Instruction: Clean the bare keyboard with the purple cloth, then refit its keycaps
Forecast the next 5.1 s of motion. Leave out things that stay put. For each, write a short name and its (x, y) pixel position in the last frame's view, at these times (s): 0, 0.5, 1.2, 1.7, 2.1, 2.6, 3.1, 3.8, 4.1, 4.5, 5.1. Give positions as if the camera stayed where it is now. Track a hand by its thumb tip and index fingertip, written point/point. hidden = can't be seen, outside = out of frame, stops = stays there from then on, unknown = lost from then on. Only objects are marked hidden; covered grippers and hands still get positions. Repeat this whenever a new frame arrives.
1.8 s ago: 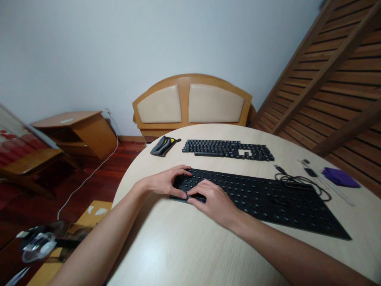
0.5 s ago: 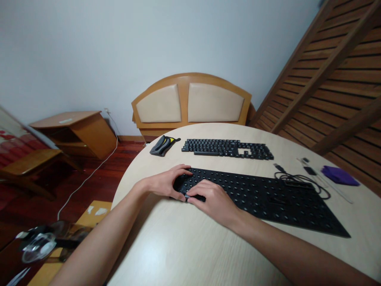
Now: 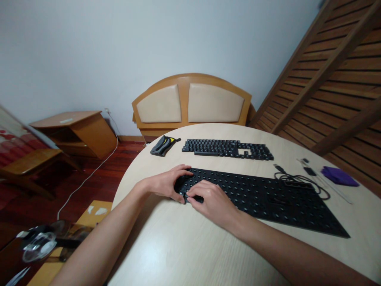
black spacebar keycap: (206, 154) (206, 154) (206, 154) (206, 154) (206, 154) (207, 154) (207, 158) (215, 189) (215, 189) (216, 189) (215, 193)
left hand: (184, 204)/(194, 175) (184, 205)/(194, 175) (184, 204)/(195, 175) (183, 205)/(194, 175) (184, 207)/(194, 175) (190, 201)/(195, 173) (192, 191)/(194, 171) (209, 193)/(210, 185) (208, 190)/(211, 185) (207, 190)/(211, 188) (204, 191)/(211, 190)
right hand: (190, 198)/(187, 199) (190, 198)/(188, 202) (190, 198)/(188, 204) (191, 198)/(190, 200) (196, 183)/(194, 185) (211, 157)/(208, 153) (210, 159)/(208, 157) (226, 190)/(218, 187) (225, 190)/(219, 188) (227, 194)/(219, 188) (226, 193)/(218, 190)

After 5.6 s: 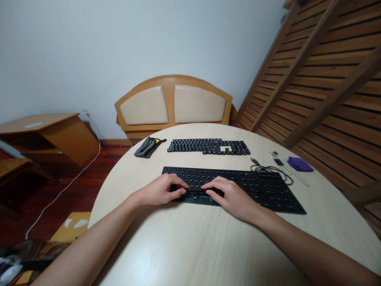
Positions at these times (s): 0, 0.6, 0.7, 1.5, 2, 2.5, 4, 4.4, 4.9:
left hand: (186, 191)/(191, 191) (184, 196)/(189, 192) (184, 197)/(189, 192) (185, 198)/(189, 193) (185, 199)/(188, 194) (185, 200)/(189, 195) (186, 200)/(189, 197) (183, 199)/(186, 194) (181, 199)/(182, 196)
right hand: (208, 191)/(201, 189) (207, 195)/(201, 192) (208, 195)/(201, 193) (207, 199)/(201, 196) stops

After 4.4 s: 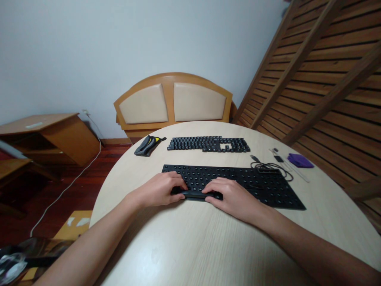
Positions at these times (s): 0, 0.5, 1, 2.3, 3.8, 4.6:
left hand: (183, 197)/(186, 192) (181, 196)/(182, 193) (181, 196)/(181, 193) (179, 194)/(179, 194) (179, 194)/(177, 195) (178, 195)/(177, 196)

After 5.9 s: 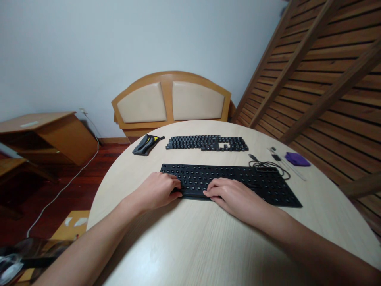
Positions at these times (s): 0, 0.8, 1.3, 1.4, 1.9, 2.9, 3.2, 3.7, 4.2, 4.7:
small black keycap: (203, 149) (203, 149) (203, 149) (203, 149) (203, 149) (203, 148) (202, 149) (220, 168) (219, 184) (220, 188)
left hand: (178, 193)/(177, 193) (177, 192)/(178, 191) (178, 192)/(177, 192) (178, 192)/(177, 192) (180, 194)/(177, 192) (195, 199)/(199, 180) (195, 198)/(199, 180) (209, 198)/(209, 181) (214, 191)/(214, 180) (214, 189)/(215, 187)
right hand: (212, 195)/(204, 198) (210, 196)/(203, 192) (210, 195)/(204, 194) (210, 195)/(205, 195) (209, 195)/(205, 195) (207, 151)/(204, 147) (204, 152)/(202, 149) (220, 169)/(216, 167) (221, 186)/(216, 183) (221, 189)/(216, 187)

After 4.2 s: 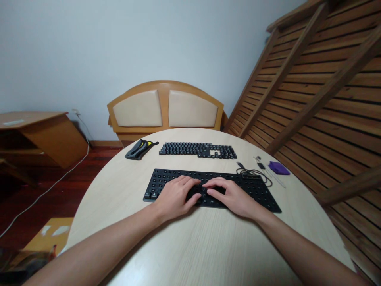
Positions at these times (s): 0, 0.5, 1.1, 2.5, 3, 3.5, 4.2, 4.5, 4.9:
small black keycap: (204, 188) (204, 192) (205, 195) (204, 201) (205, 202) (206, 202) (202, 204) stops
left hand: (200, 195)/(201, 185) (200, 193)/(202, 192) (200, 195)/(204, 193) (197, 196)/(200, 196) (202, 203)/(203, 197) (203, 203)/(204, 199) (199, 205)/(198, 201) stops
right hand: (207, 190)/(203, 188) (206, 194)/(202, 192) (207, 196)/(205, 195) (207, 204)/(203, 200) (208, 206)/(204, 203) (208, 205)/(205, 199) (203, 207)/(201, 203) stops

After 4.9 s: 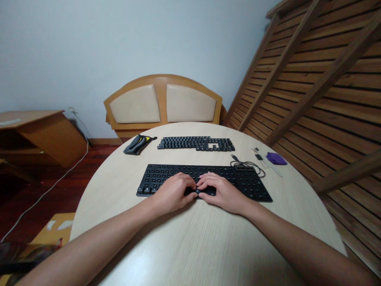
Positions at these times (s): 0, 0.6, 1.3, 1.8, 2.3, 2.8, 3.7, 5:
small black keycap: (198, 149) (198, 149) (198, 149) (198, 149) (198, 149) (198, 149) (198, 149) (207, 177)
right hand: (199, 196)/(198, 193) (200, 195)/(200, 195) (199, 195)/(199, 195) (198, 196)/(198, 195) (199, 196)/(199, 195) (200, 197)/(197, 192) (203, 160)/(201, 160) (209, 178)/(204, 175)

